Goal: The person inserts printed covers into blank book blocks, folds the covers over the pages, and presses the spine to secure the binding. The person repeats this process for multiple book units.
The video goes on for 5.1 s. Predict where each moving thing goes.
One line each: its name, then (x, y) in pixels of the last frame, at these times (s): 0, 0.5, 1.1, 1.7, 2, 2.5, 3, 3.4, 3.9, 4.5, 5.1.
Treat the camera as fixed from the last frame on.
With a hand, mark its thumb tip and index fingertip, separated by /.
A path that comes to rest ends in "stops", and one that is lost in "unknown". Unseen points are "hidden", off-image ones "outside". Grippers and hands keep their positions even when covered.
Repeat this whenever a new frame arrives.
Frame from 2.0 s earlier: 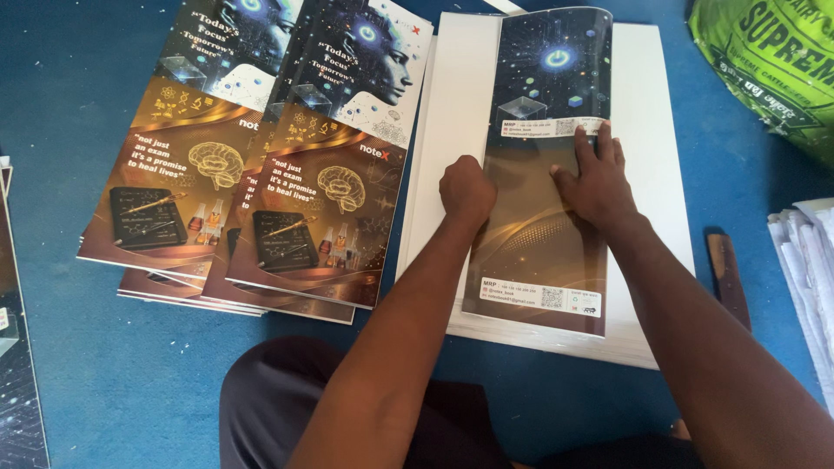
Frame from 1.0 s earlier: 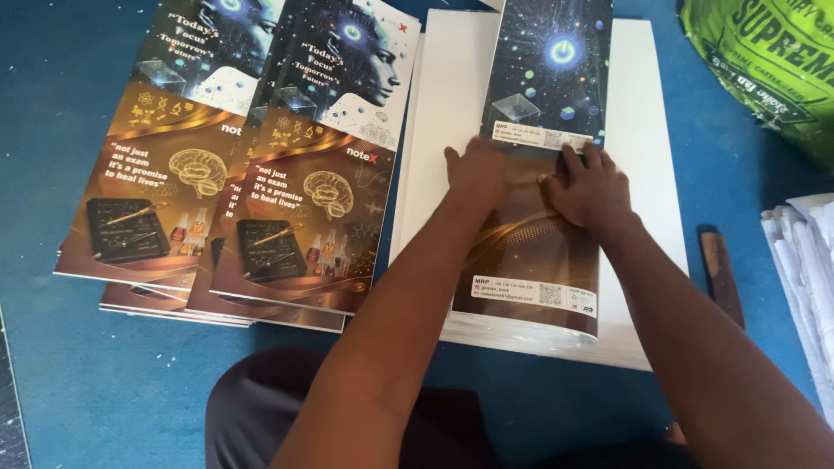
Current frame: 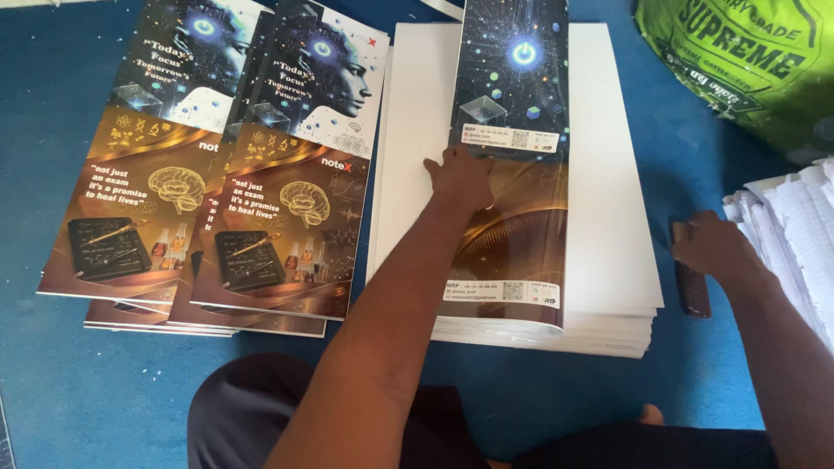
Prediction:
flat dark wooden creasing stick: (691, 267) (679, 228) (555, 182) (575, 128) (576, 92) (573, 46) (567, 35) (568, 75) (571, 127) (575, 185) (574, 235)
right hand: (678, 248)/(699, 219) (674, 237)/(689, 235) (568, 195)/(550, 166) (583, 143)/(573, 115) (586, 110)/(582, 81) (580, 62)/(582, 36) (574, 54)/(576, 30) (575, 95)/(572, 68) (579, 144)/(572, 112) (582, 199)/(574, 168) (581, 245)/(568, 216)

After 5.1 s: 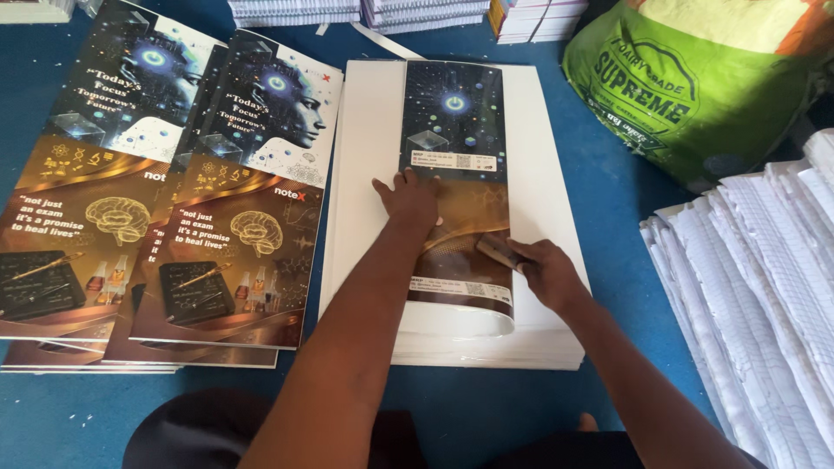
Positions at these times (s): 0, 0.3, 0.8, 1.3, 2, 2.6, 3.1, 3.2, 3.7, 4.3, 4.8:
glossy blue and brown printed notebook cover: (456, 182) (456, 181) (450, 179) (452, 178) (451, 177) (451, 180) (458, 179) (456, 181) (457, 187) (434, 177) (359, 165)
flat dark wooden creasing stick: (511, 257) (518, 255) (519, 241) (521, 254) (528, 308) (587, 256) (615, 268) (616, 283) stops
left hand: (438, 222)/(435, 176) (439, 222)/(434, 177) (440, 221)/(429, 179) (435, 253)/(429, 181) (433, 254)/(430, 181) (426, 255)/(430, 183) (430, 253)/(421, 203) (427, 254)/(418, 208) (488, 269)/(448, 242) (483, 233)/(466, 224) (328, 188)/(330, 168)
right hand: (520, 266)/(508, 241) (528, 267)/(522, 238) (524, 252)/(516, 226) (527, 262)/(518, 236) (540, 315)/(518, 297) (591, 264)/(591, 239) (609, 263)/(616, 249) (586, 265)/(592, 251) (501, 302)/(508, 280) (501, 282)/(489, 256) (492, 291)/(501, 268)

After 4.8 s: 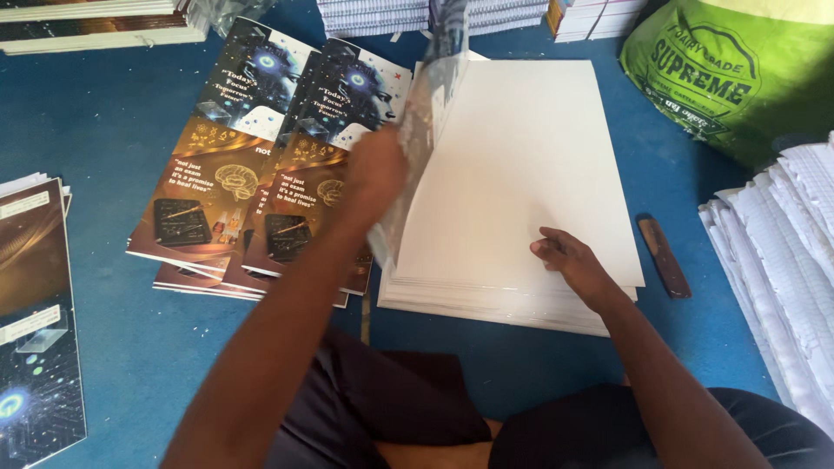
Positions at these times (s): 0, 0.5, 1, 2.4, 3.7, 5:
glossy blue and brown printed notebook cover: (420, 137) (335, 143) (335, 148) stops
glossy printed notebook cover with white inside: (511, 165) (511, 165) (511, 165) (511, 164) (531, 166) (503, 148)
left hand: (394, 152)/(396, 137) (289, 157)/(289, 132) (302, 211)/(289, 183) (405, 215)/(400, 206) (437, 244)/(434, 239) (467, 196)/(457, 210)
right hand: (534, 245)/(544, 233) (532, 245)/(541, 235) (551, 242)/(558, 228) (635, 238)/(640, 233) (499, 242)/(520, 196) (501, 176)/(533, 136)

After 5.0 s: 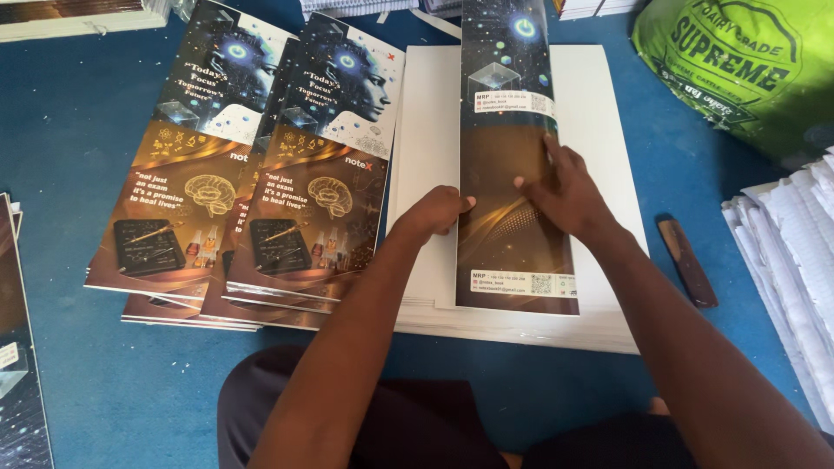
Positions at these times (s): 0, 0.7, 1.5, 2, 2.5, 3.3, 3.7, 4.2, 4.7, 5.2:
glossy printed notebook cover with white inside: (513, 143) (510, 145) (510, 157) (511, 157) (511, 159) (509, 163) (512, 161) (513, 160) (511, 160) (505, 160)
left hand: (474, 199)/(463, 213) (469, 199)/(463, 210) (467, 191)/(449, 185) (467, 193)/(450, 184) (458, 191)/(449, 186) (454, 189)/(450, 184) (465, 189)/(465, 182) (492, 214)/(482, 176) (491, 210)/(490, 159) (488, 212)/(487, 158)
right hand: (517, 183)/(551, 133) (535, 152)/(551, 125) (518, 174)/(542, 136) (533, 160)/(550, 129) (529, 165)/(547, 132) (526, 172)/(543, 140) (523, 178)/(540, 151) (510, 185)/(542, 151) (591, 185)/(590, 167) (686, 251)/(699, 222)

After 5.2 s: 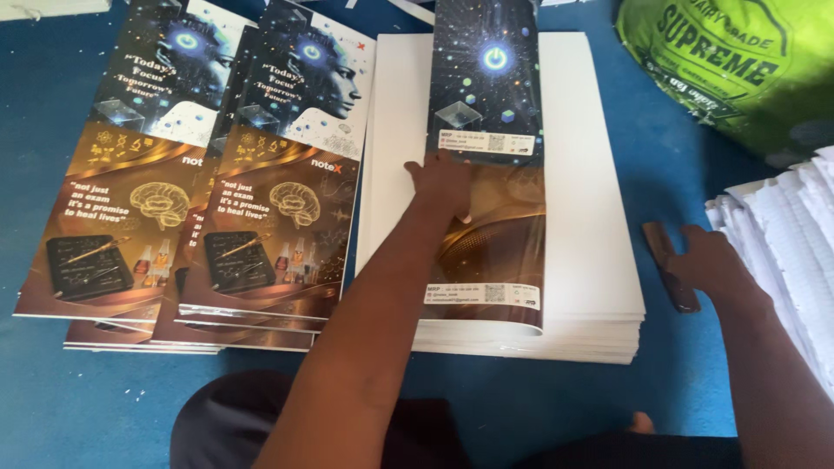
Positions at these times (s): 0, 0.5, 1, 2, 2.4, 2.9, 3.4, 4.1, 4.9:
flat dark wooden creasing stick: (670, 266) (672, 220) (529, 192) (545, 117) (549, 83) (557, 56) (549, 58) (550, 131) (553, 223)
right hand: (672, 257)/(686, 226) (672, 228)/(686, 223) (550, 207)/(530, 177) (563, 137)/(550, 105) (564, 105)/(557, 72) (566, 76)/(565, 44) (560, 73)/(556, 45) (559, 148)/(550, 114) (566, 236)/(550, 204)

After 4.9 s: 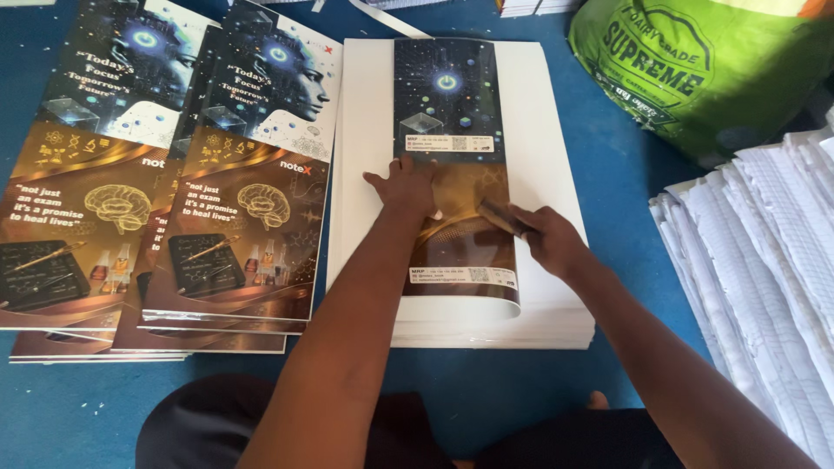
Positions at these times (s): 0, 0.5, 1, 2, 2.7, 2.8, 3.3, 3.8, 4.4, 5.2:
glossy printed notebook cover with white inside: (451, 165) (451, 165) (451, 165) (451, 164) (451, 167) (451, 167) (456, 176) (443, 172) (371, 152) (250, 160)
flat dark wooden creasing stick: (513, 223) (516, 259) (520, 293) (578, 236) (613, 246) stops
left hand: (439, 222)/(432, 160) (436, 223)/(431, 162) (436, 220)/(430, 161) (434, 220)/(430, 162) (429, 215)/(413, 176) (430, 224)/(420, 196) (449, 252)/(432, 249) (504, 236)/(454, 205) (347, 179)/(341, 162) (170, 207)/(162, 205)
right hand: (526, 235)/(510, 205) (529, 273)/(513, 242) (535, 305)/(513, 278) (584, 254)/(582, 225) (561, 242)/(574, 213) (538, 251)/(550, 229) (501, 280)/(508, 256) (483, 289)/(473, 238) (473, 288)/(484, 248) (473, 288)/(484, 249)

